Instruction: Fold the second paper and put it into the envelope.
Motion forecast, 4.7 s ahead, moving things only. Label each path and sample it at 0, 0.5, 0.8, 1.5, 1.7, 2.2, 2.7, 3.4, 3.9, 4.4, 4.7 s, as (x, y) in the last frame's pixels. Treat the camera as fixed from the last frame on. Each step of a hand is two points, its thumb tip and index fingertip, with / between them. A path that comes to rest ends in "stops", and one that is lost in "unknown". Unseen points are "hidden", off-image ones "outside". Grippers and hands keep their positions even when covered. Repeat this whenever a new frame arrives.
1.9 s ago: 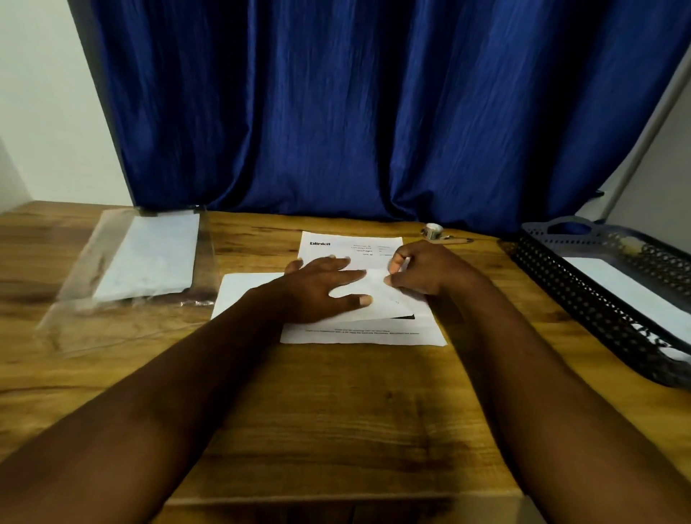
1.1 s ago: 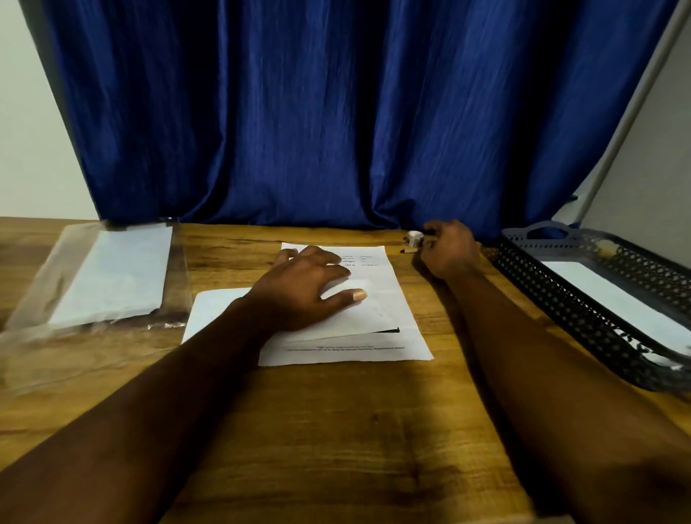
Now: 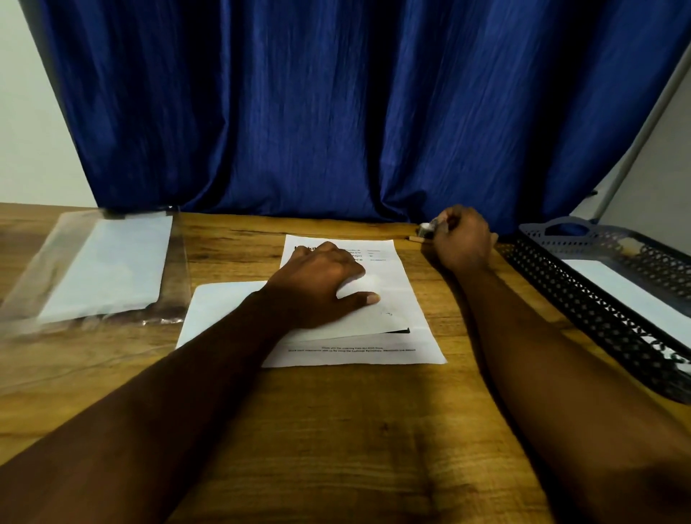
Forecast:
white envelope: (292, 309) (292, 309) (292, 309) (298, 303) (290, 302) stops
small gray stamp: (434, 226) (404, 230) (373, 252) (371, 272) (369, 269) (371, 269) (372, 263) stops
left hand: (378, 294)/(365, 270) (377, 295)/(358, 256) (368, 295)/(342, 266) (346, 267)/(343, 273) (345, 264)/(342, 273) (361, 254)/(355, 260) (361, 252)/(357, 257) (369, 249)/(369, 260) (369, 237)/(364, 259) stops
right hand: (443, 219)/(441, 222) (407, 228)/(403, 231) (373, 250)/(375, 246) (373, 266)/(369, 263) (369, 265)/(368, 263) (374, 264)/(370, 266) (375, 262)/(374, 260) (368, 267)/(379, 240) (368, 275)/(374, 240) (372, 275)/(373, 238) (374, 257)/(376, 230)

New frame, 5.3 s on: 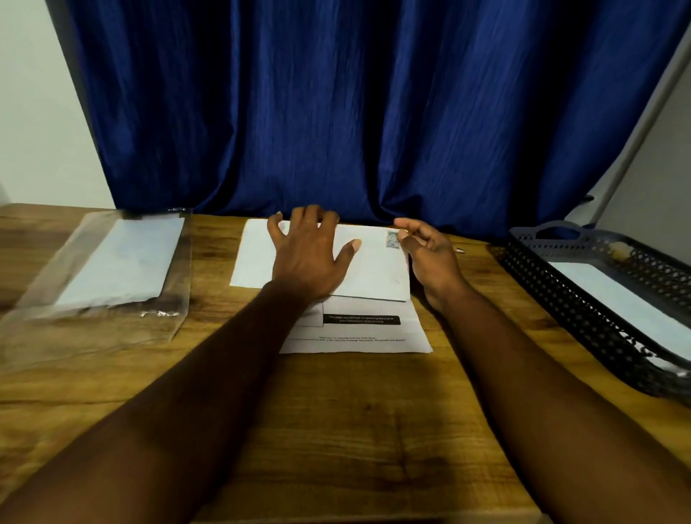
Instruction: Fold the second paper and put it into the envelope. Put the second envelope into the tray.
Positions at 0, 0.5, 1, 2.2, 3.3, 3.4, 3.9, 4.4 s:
white envelope: (322, 257) (358, 227) (355, 228) (592, 236) (616, 299) stops
small gray stamp: (393, 240) (408, 216) (404, 264) (639, 284) hidden hidden hidden hidden
left hand: (355, 236)/(335, 219) (345, 216)/(343, 245) (343, 235)/(326, 223) (523, 251)/(505, 267) (548, 270)/(524, 279) (521, 259)/(503, 268) (349, 248)/(340, 243) (316, 257)/(302, 229)
right hand: (401, 233)/(394, 221) (412, 222)/(411, 214) (412, 221)/(395, 237) (609, 221)/(609, 224) (601, 260)/(595, 250) (566, 246)/(556, 241) (379, 264)/(379, 252) (346, 273)/(348, 273)

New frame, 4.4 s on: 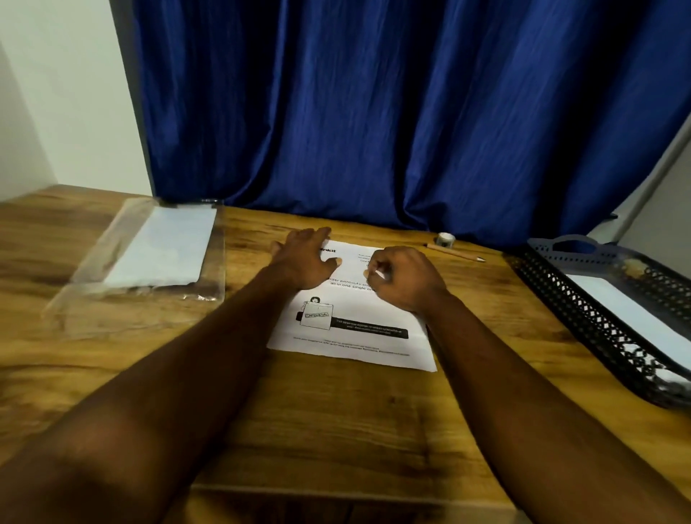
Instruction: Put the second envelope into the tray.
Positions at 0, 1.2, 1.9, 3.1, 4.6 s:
printed paper sheet: (351, 300) (360, 307) (365, 305) (363, 288) (362, 282)
left hand: (341, 257)/(328, 229) (307, 258)/(327, 256) (334, 269)/(332, 266) (339, 255)/(331, 243) (346, 271)/(336, 239)
right hand: (370, 274)/(372, 274) (388, 270)/(401, 218) (342, 273)/(340, 256) (373, 268)/(392, 234) (387, 268)/(398, 254)

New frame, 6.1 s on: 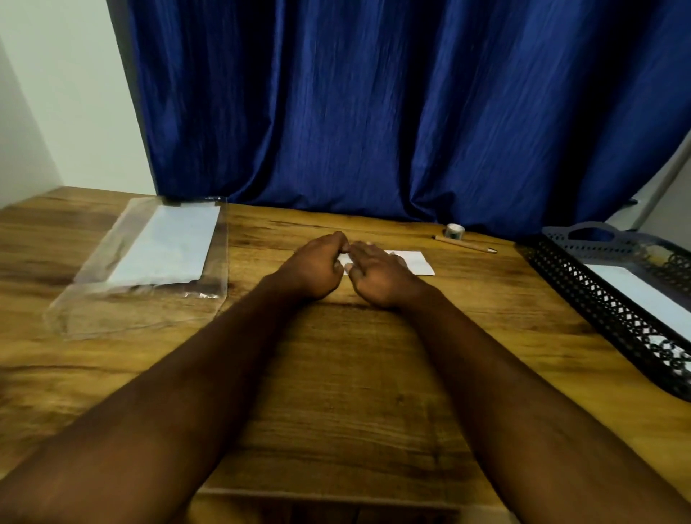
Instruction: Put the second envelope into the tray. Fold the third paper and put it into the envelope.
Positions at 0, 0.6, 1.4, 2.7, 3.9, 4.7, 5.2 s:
printed paper sheet: (373, 261) (370, 263) (365, 275) (365, 275) (365, 275) (365, 275) hidden
white envelope: (170, 244) (170, 244) (170, 244) (159, 245) (144, 186) (306, 185) (331, 256)
left hand: (339, 264)/(348, 256) (332, 259)/(336, 241) (280, 254)/(272, 230) (146, 264)/(159, 258) unknown
right hand: (349, 262)/(350, 242) (398, 261)/(409, 247) (306, 270)/(300, 260) (178, 288)/(172, 275) (218, 86)/(217, 91) (427, 140)/(418, 139) (441, 196)/(424, 201)

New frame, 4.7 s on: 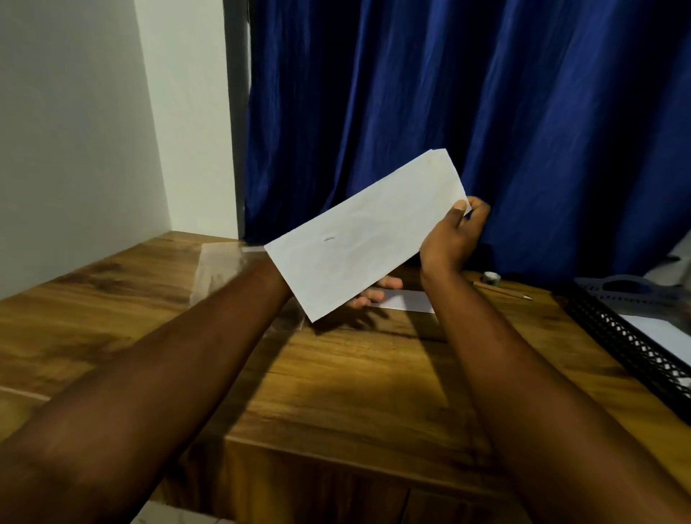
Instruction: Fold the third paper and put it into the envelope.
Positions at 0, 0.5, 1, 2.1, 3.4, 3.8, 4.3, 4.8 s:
printed paper sheet: (408, 300) hidden hidden (437, 279) (465, 317) (469, 315) (478, 320) (480, 332)
white envelope: (367, 234) (385, 292) (377, 305) (339, 312) (339, 315) (338, 318) (341, 319) (344, 320)
right hand: (466, 204)/(459, 202) (480, 246)/(464, 250) (443, 281)/(431, 281) (453, 279)/(461, 277) (463, 308)/(465, 294) (454, 301)/(459, 301) (460, 303)/(462, 307) (449, 311)/(468, 320)

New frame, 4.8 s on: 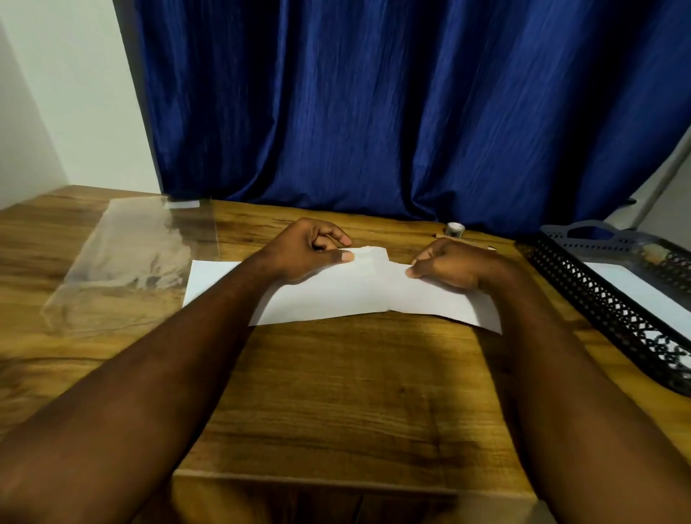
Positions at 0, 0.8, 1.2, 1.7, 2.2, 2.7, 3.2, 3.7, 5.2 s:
printed paper sheet: (441, 294) (400, 283) (397, 273) (391, 263) (387, 262) hidden hidden hidden hidden
white envelope: (285, 290) (276, 293) (278, 284) (278, 282) (277, 279) (277, 278) (277, 285) (271, 283) (302, 278)
left hand: (355, 256)/(351, 246) (347, 246)/(346, 257) (351, 231)/(348, 243) (352, 229)/(353, 236) (348, 223)/(349, 230) (350, 222)/(350, 230) (341, 214)/(340, 223) (341, 216)/(338, 222) (380, 293)/(370, 262)
right hand: (406, 270)/(427, 281) (400, 260)/(387, 251) (394, 247)/(394, 238) (379, 247)/(378, 242) (387, 248)/(384, 247) (363, 252)/(362, 249) (361, 265)/(373, 242) (355, 276)/(365, 244) (381, 259)/(379, 257)

